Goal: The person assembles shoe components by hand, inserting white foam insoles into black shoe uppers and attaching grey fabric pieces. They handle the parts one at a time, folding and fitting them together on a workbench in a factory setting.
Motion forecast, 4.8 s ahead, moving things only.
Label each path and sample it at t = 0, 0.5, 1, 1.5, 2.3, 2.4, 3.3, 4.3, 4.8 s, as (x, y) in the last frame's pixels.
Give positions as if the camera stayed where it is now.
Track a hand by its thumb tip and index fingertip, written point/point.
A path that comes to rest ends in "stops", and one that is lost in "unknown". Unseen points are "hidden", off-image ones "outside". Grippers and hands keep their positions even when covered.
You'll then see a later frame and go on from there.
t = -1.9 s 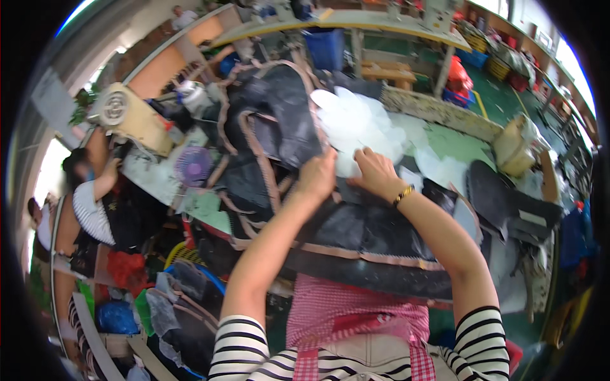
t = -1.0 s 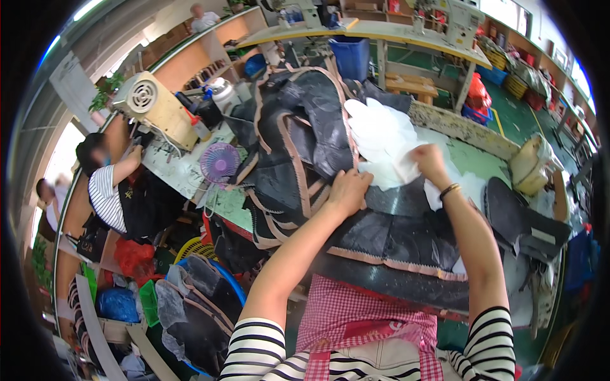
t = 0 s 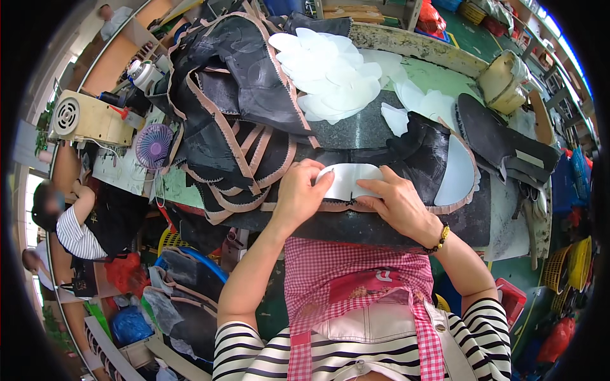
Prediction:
black leather boot upper with tan trim: (391, 176) (386, 177) (335, 200) (331, 187) (380, 234) (389, 272) (424, 196) (362, 287) (409, 274)
grey fabric lining piece with pale strip: hidden hidden hidden hidden hidden hidden (473, 142) (359, 185) (359, 185)
grey fur-backed lining piece: (503, 143) (503, 143) (503, 143) (503, 143) (503, 143) (503, 143) (584, 169) (486, 147) (486, 147)
left hand: (332, 174)/(326, 179) (329, 205)/(334, 193) (347, 228)/(344, 198) (302, 248)/(286, 170) (323, 237)/(298, 192) (374, 277)/(376, 245) (460, 186)/(453, 138) (398, 287)/(369, 274) (363, 191)/(368, 174)
right hand: (364, 202)/(361, 184) (355, 206)/(356, 195) (371, 226)/(371, 205) (398, 110)/(390, 96) (418, 289)/(398, 258) (422, 276)/(400, 248) (585, 175)/(582, 172) (434, 290)/(418, 254) (432, 288)/(409, 256)

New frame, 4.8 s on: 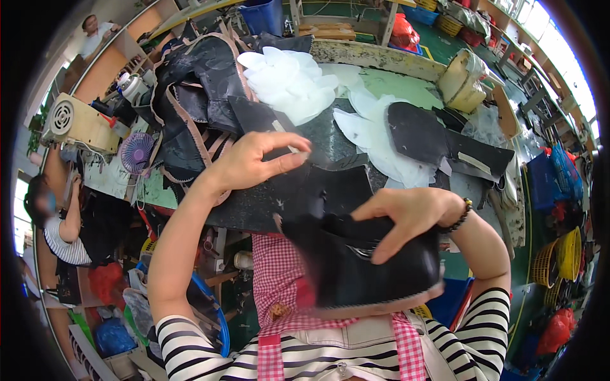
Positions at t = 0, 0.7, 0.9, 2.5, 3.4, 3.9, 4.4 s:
black leather boot upper with tan trim: (367, 267) (355, 252) (347, 251) (466, 225) (476, 177) stops
grey fur-backed lining piece: (443, 145) (443, 145) (443, 145) (290, 51) (391, 181) (401, 202) (415, 205)
left hand: (304, 181)/(311, 168) (292, 230)/(301, 216) (282, 224)/(288, 221) outside (341, 191)/(373, 158) (336, 236)/(356, 209) (346, 209)/(361, 185)
right hand: (376, 266)/(353, 239) (389, 234)/(355, 221) (373, 236)/(354, 231) (506, 241)/(505, 209) (437, 216)/(447, 201) (422, 213)/(436, 202) (424, 314)/(430, 312)

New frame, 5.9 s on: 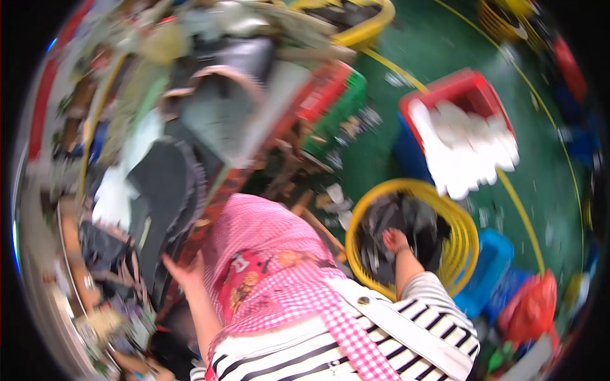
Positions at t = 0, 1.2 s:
bundle of grey lining pieces: (381, 238) (378, 223)
left hand: (162, 252)/(178, 243) (143, 252)/(155, 242)
right hand: (389, 228)/(390, 229) (370, 238)/(389, 230)

